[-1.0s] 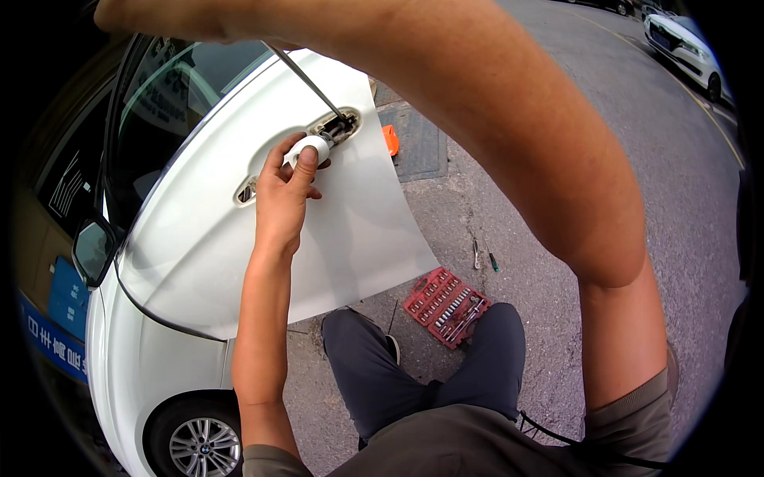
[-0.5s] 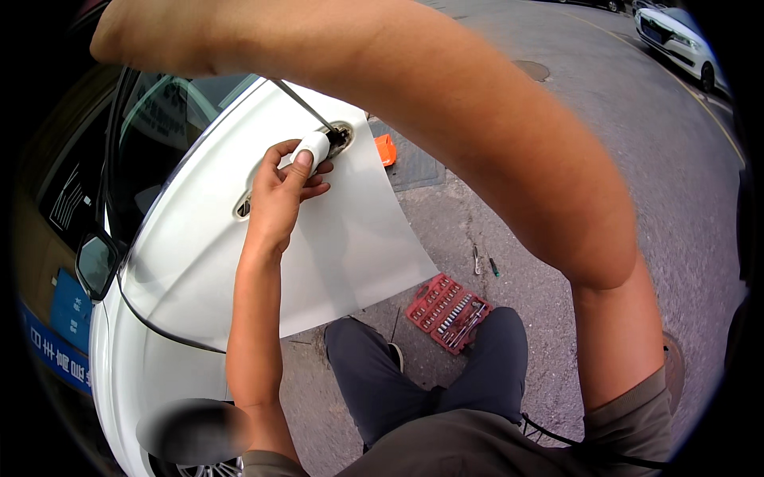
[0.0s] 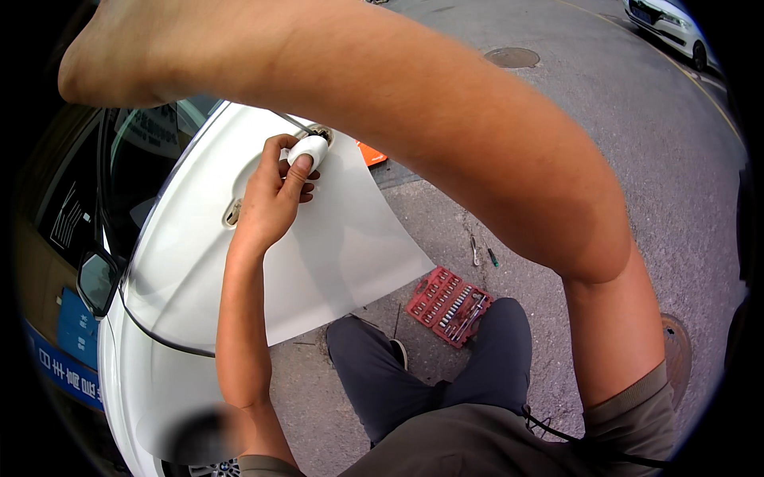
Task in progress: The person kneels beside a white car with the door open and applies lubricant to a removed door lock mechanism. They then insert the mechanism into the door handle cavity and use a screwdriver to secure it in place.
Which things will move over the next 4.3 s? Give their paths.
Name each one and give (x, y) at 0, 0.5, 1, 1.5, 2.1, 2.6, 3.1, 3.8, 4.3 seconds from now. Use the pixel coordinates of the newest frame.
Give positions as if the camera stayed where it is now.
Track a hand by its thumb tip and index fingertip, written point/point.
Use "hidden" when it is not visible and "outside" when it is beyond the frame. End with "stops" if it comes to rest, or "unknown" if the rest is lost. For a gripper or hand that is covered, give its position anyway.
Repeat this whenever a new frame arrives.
long screwdriver with dark green handle: (288, 119) (100, 26) (152, 10) (173, 10) (231, 105) (281, 91) (251, 93) (309, 77) (368, 138)
door lock cylinder with white cap: (308, 150) (312, 150) (316, 151) (321, 151) (324, 162) (340, 152) (327, 158) (328, 154) (325, 149)
left hand: (305, 154)/(298, 148) (306, 157)/(297, 147) (312, 162)/(299, 152) (324, 162)/(309, 148) (334, 188)/(293, 161) (358, 176)/(316, 145) (335, 166)/(315, 152) (334, 163)/(318, 153) (325, 170)/(306, 150)
right hand: (84, 63)/(95, 59) (113, 72)/(127, 67) (139, 70)/(162, 64) (126, 89)/(174, 70) (141, 12)/(161, 35) unknown

